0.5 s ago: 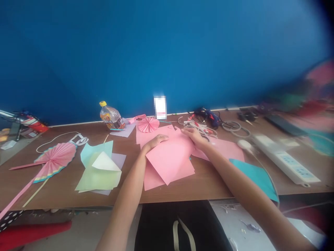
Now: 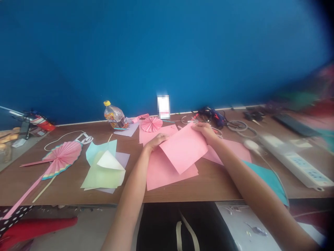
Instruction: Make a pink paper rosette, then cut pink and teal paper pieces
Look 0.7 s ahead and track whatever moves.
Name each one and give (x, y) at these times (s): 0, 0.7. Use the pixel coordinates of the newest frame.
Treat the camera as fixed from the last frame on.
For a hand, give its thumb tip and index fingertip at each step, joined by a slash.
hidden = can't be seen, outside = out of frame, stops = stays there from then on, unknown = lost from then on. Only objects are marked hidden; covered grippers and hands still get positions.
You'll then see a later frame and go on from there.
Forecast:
folded pink paper sheet: (184, 148) (192, 143)
left hand: (171, 138)/(170, 142) (165, 126)/(171, 132)

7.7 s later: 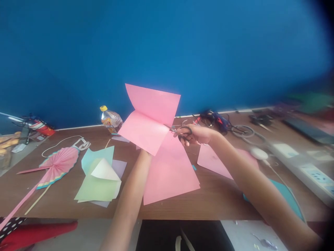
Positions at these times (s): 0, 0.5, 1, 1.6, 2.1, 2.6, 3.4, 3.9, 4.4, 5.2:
folded pink paper sheet: hidden (149, 112) (154, 113) (163, 113) (156, 112) (154, 110) (153, 114) (153, 114) (153, 114) (153, 131)
black-handled scissors: (180, 132) (180, 135) (177, 130) (179, 129) (178, 124) (178, 122) (178, 124) (177, 125) (177, 125) (169, 145)
right hand: (176, 131)/(175, 137) (175, 134)/(176, 138) (173, 133)/(176, 136) (173, 131)/(179, 134) (176, 125)/(179, 129) (176, 129)/(178, 131) (175, 131)/(174, 129) (175, 132)/(173, 129) (175, 131)/(174, 130) (167, 151)/(168, 149)

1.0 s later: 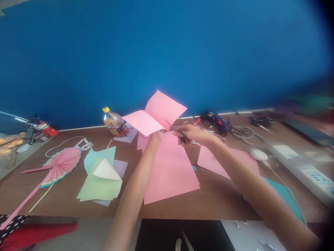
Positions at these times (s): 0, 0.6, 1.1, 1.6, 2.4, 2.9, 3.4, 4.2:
folded pink paper sheet: (155, 115) (164, 115) (157, 114) (156, 112) (155, 116) (154, 116) (154, 116) (154, 132)
black-handled scissors: (178, 132) (180, 130) (178, 126) (178, 124) (178, 126) (178, 126) (178, 126) (170, 146)
left hand: (158, 122)/(158, 123) (164, 125)/(164, 125) (159, 118)/(161, 117) (156, 113)/(157, 111) (156, 111)/(157, 108) (156, 111)/(156, 108) (157, 112)/(160, 108) (156, 132)/(158, 128)
right hand: (173, 134)/(176, 137) (174, 133)/(179, 135) (176, 126)/(180, 130) (177, 131)/(178, 132) (175, 132)/(174, 131) (175, 133)/(174, 131) (175, 132)/(174, 131) (168, 152)/(168, 150)

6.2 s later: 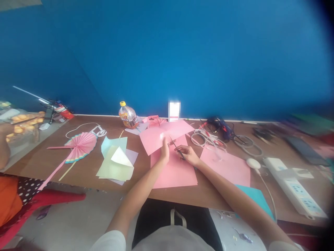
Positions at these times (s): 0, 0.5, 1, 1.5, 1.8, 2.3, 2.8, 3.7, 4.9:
black-handled scissors: (177, 149) (177, 149) (177, 149) (177, 148) (177, 148) (177, 148) (181, 143) (184, 142) (185, 151)
teal paper sheet: (256, 199) (256, 199) (256, 199) (256, 199) (256, 199) (256, 199) (256, 199) (151, 157) (127, 152)
right hand: (176, 154)/(175, 152) (176, 154)/(176, 151) (177, 152)/(176, 151) (177, 153)/(175, 151) (176, 153)/(176, 152) (177, 152)/(176, 151) (180, 147)/(180, 147) (182, 146)/(182, 145) (183, 155)/(183, 154)

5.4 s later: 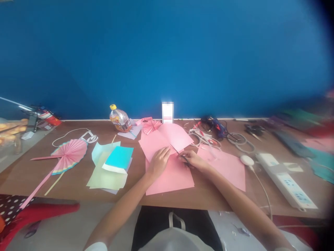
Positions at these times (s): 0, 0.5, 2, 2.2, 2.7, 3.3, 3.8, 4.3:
left hand: (166, 157)/(172, 150) (166, 157)/(173, 150) (167, 157)/(172, 152) (168, 157)/(173, 151) (171, 159)/(176, 154) stops
right hand: (179, 159)/(177, 159) (178, 159)/(178, 160) (178, 160)/(179, 162) (178, 159)/(180, 162) (178, 159)/(181, 162) stops

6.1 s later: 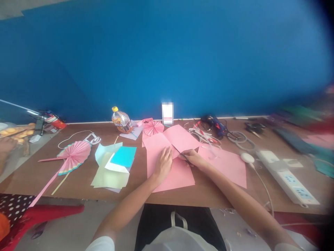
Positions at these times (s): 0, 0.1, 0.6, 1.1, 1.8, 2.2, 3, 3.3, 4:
left hand: (168, 160)/(172, 150) (168, 160)/(172, 151) (169, 160)/(173, 151) (173, 163)/(176, 155) (174, 165)/(177, 155) stops

